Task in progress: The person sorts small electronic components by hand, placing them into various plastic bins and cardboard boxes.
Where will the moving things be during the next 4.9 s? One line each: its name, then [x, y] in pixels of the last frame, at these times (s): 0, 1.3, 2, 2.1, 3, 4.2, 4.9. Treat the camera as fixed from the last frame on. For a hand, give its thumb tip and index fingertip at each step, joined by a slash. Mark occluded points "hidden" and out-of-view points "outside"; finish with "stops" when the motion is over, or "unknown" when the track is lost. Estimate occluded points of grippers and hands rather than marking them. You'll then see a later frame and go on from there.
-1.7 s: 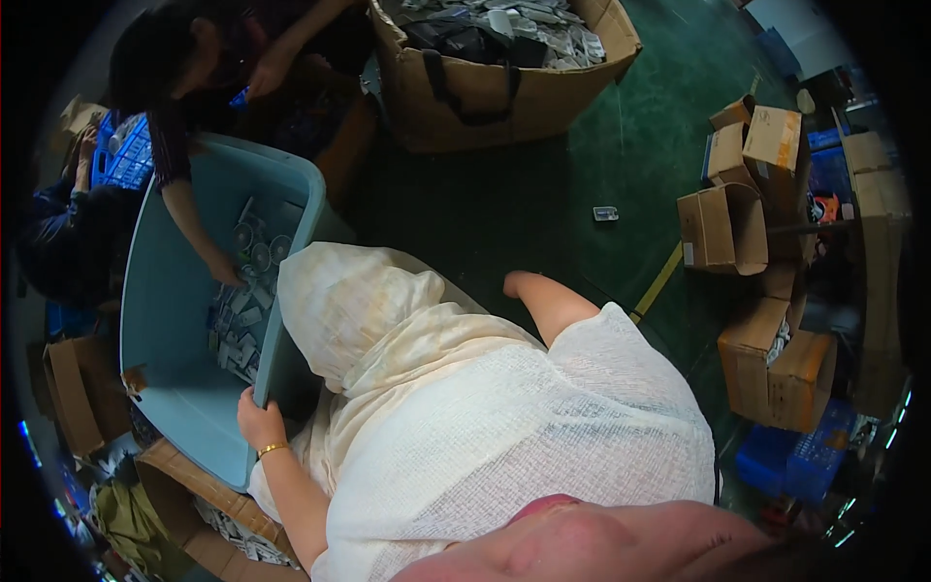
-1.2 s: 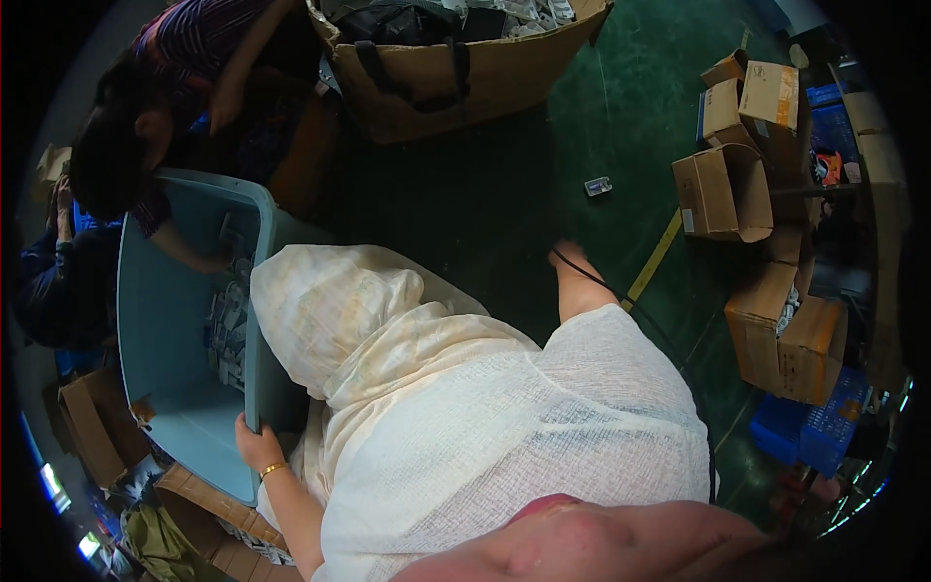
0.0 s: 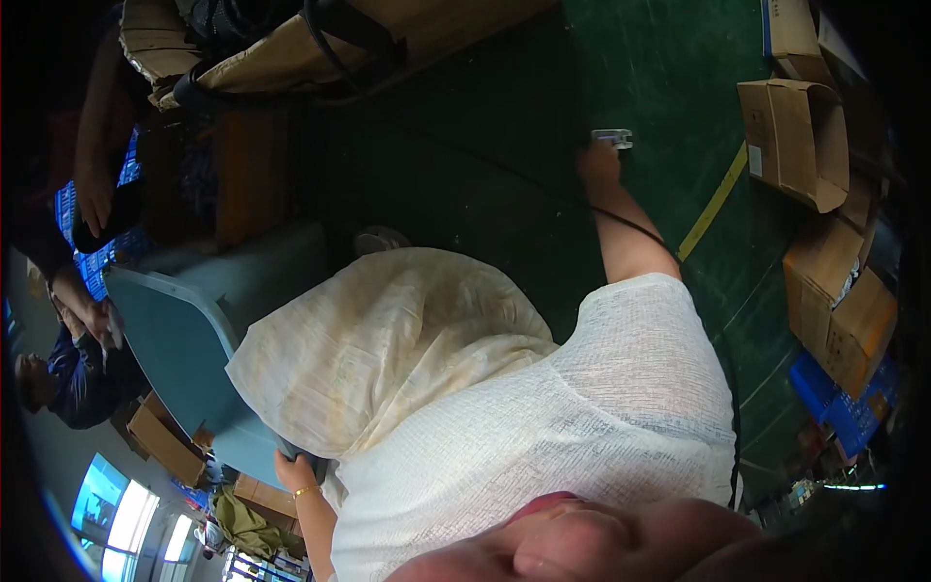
white plastic fan handle shell: [612, 140] [323, 342] [350, 302] [349, 302] [360, 307] [360, 296] [358, 260]
purple cylindrical battery: hidden [318, 475] [334, 444] [334, 446] [333, 445] [323, 438] [288, 513]
large light blue plastic tub: [211, 356] [225, 332] stops
left hand: [296, 459]/[287, 453] [301, 485]/[287, 466] [310, 443]/[311, 417] [309, 444]/[311, 417] [311, 445]/[326, 427] [311, 449]/[323, 434] [324, 400]/[334, 381]
right hand: [582, 150]/[587, 147] [338, 484]/[327, 493] [354, 454]/[346, 457] [353, 457]/[346, 458] [341, 447]/[335, 447] [310, 435]/[313, 427] [293, 512]/[279, 506]

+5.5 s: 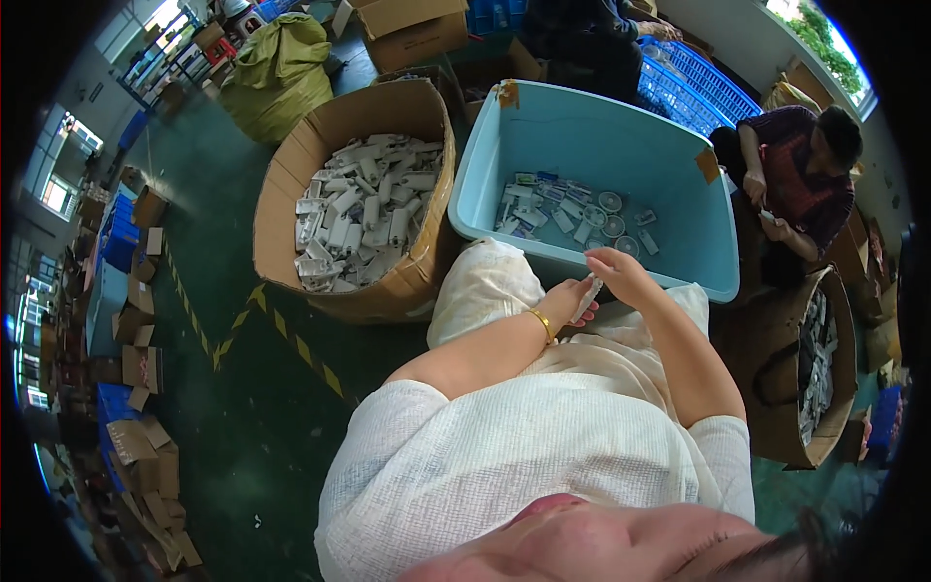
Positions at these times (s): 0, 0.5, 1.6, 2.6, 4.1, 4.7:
white plastic fan handle shell: [588, 297] [559, 285] hidden hidden hidden hidden
white plastic fan handle shell: hidden hidden hidden hidden [574, 261] [579, 218]
large light blue plastic tub: [594, 192] [594, 192] [594, 192] [597, 204] [575, 191] [585, 193]
left hand: [589, 278]/[594, 293] [396, 178]/[393, 171] [454, 213]/[460, 200] [593, 294]/[588, 264] [580, 289]/[588, 277] [583, 271]/[580, 260]
right hand: [588, 266]/[587, 252] [568, 270]/[567, 266] [542, 264]/[548, 238] [697, 216]/[713, 191] [573, 274]/[585, 263] [589, 204]/[576, 215]

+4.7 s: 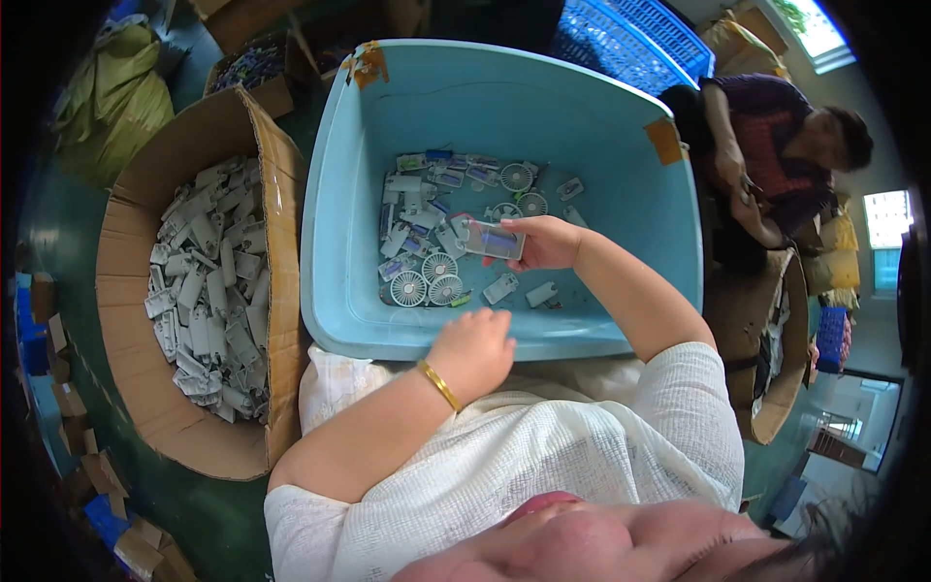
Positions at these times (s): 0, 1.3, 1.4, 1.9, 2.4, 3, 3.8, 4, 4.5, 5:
white plastic fan handle shell: [492, 240] [682, 391] [682, 391] [682, 391] [682, 391] [645, 388] [578, 520] [559, 474] [542, 434] [536, 420]
purple cylindrical battery: [499, 240] hidden hidden hidden hidden hidden [531, 432] [514, 402] [503, 371] [516, 366]
large light blue plastic tub: [498, 207] [519, 206] [521, 204] [515, 214] [519, 213] [505, 205] [514, 193] stops
left hand: [508, 345]/[501, 324] [503, 308]/[480, 288] [502, 308]/[483, 290] [480, 311]/[470, 302] [470, 322]/[463, 313] [473, 304]/[470, 289] [513, 395]/[565, 386] [515, 379]/[549, 372] [497, 341]/[510, 345] [506, 339]/[507, 346]
right hand: [505, 228]/[487, 243] [577, 431]/[581, 426] [581, 421]/[578, 418] [602, 396]/[606, 384] [592, 385]/[598, 378] [635, 378]/[634, 375] [604, 394]/[597, 382] [576, 360]/[571, 347] [512, 403]/[513, 393] [535, 384]/[540, 381]

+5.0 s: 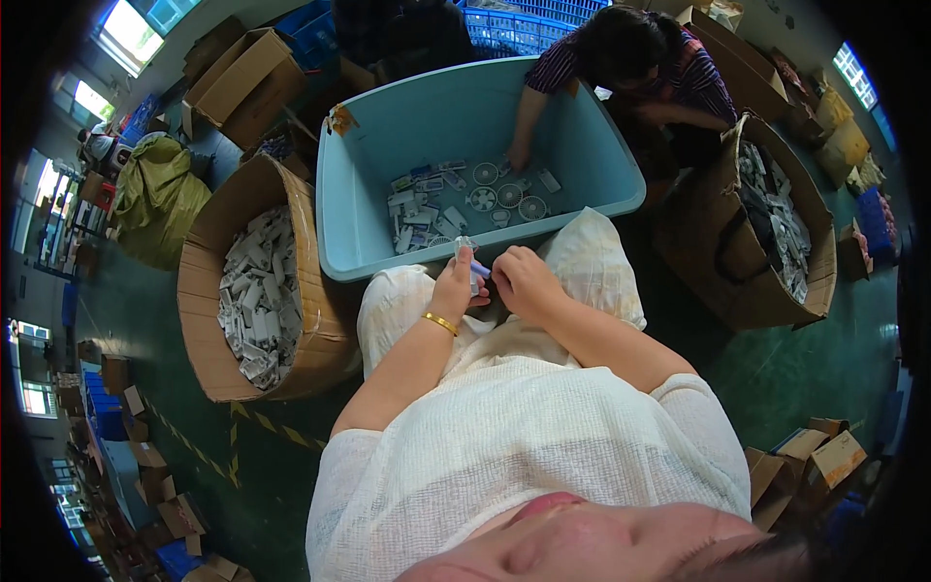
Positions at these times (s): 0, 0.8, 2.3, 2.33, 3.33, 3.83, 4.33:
white plastic fan handle shell: [468, 269] [485, 278] [314, 232] [276, 240] hidden hidden hidden
left hand: [462, 248]/[478, 265] [474, 254]/[495, 276] [329, 236]/[357, 220] [283, 247]/[310, 219] [351, 237]/[360, 258] [353, 235]/[359, 250] [353, 236]/[360, 251]
right hand: [497, 277]/[500, 273] [492, 281]/[490, 270] [584, 203]/[587, 174] [580, 203]/[583, 176] [476, 247]/[462, 246] [450, 256]/[439, 256] [455, 252]/[459, 249]

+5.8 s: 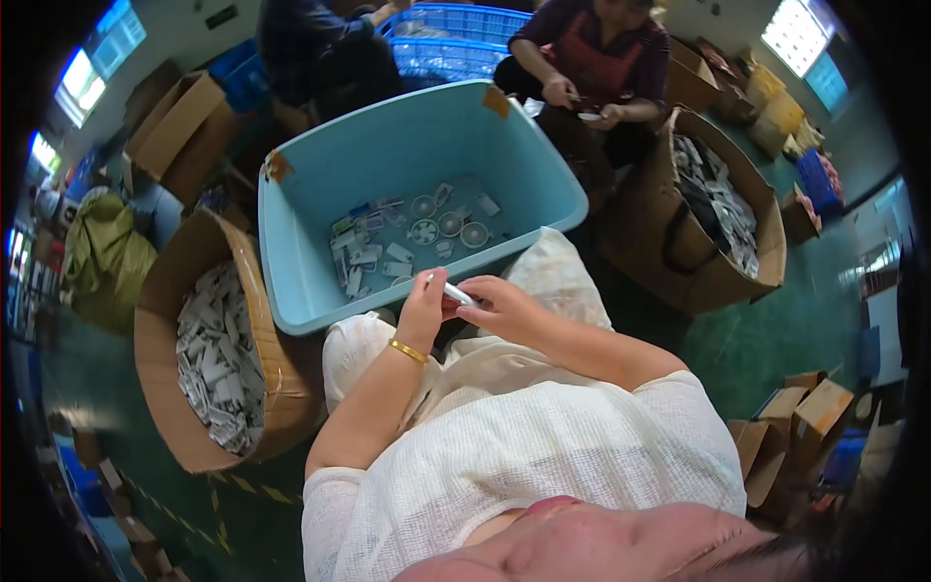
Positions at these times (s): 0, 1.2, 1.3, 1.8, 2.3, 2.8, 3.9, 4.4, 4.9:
white plastic fan handle shell: [457, 294] [805, 389] [638, 271] [590, 230] [590, 230] [590, 230] [599, 269] [552, 308] [445, 329]
purple cylindrical battery: hidden [816, 388] hidden hidden hidden hidden [578, 278] [516, 300] [439, 324]
left hand: [433, 271]/[445, 276] [421, 282]/[426, 280] [423, 282]/[430, 281] [440, 301]/[441, 299] [459, 290]/[453, 261] [447, 298]/[448, 275] [444, 284]/[445, 265] [481, 263]/[506, 271] [419, 297]/[437, 293]
right hand: [463, 308]/[455, 296] [773, 347]/[800, 318] [638, 342]/[654, 322] [576, 352]/[575, 350] [573, 324]/[573, 320] [570, 265]/[571, 258] [589, 285]/[592, 287] [556, 287]/[554, 281] [448, 344]/[447, 327]

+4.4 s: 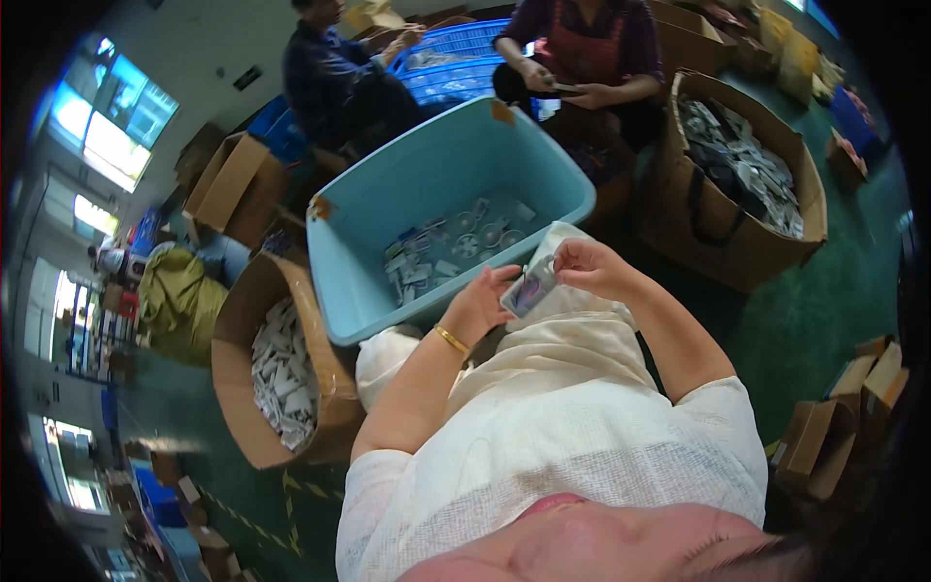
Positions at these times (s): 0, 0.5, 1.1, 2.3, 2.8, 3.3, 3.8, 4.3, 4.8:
white plastic fan handle shell: [528, 292] [451, 324] [456, 314] [462, 327] [468, 319] [454, 304] [460, 324] [442, 318] hidden
purple cylindrical battery: [527, 294] [468, 326] hidden [480, 316] [486, 327] [511, 288] [547, 227] hidden hidden
left hand: [489, 265]/[519, 269] [449, 304]/[466, 298] [468, 303]/[466, 289] [465, 306]/[484, 304] [476, 303]/[479, 289] [468, 304]/[466, 288] [465, 305]/[476, 300] [447, 307]/[455, 304] [260, 341]/[282, 319]
right hand: [560, 276]/[558, 271] [476, 343]/[473, 327] [482, 339]/[486, 332] [485, 323]/[488, 316] [493, 330]/[496, 323] [529, 263]/[531, 272] [558, 216]/[555, 213] [531, 208]/[537, 177] [498, 269]/[485, 258]

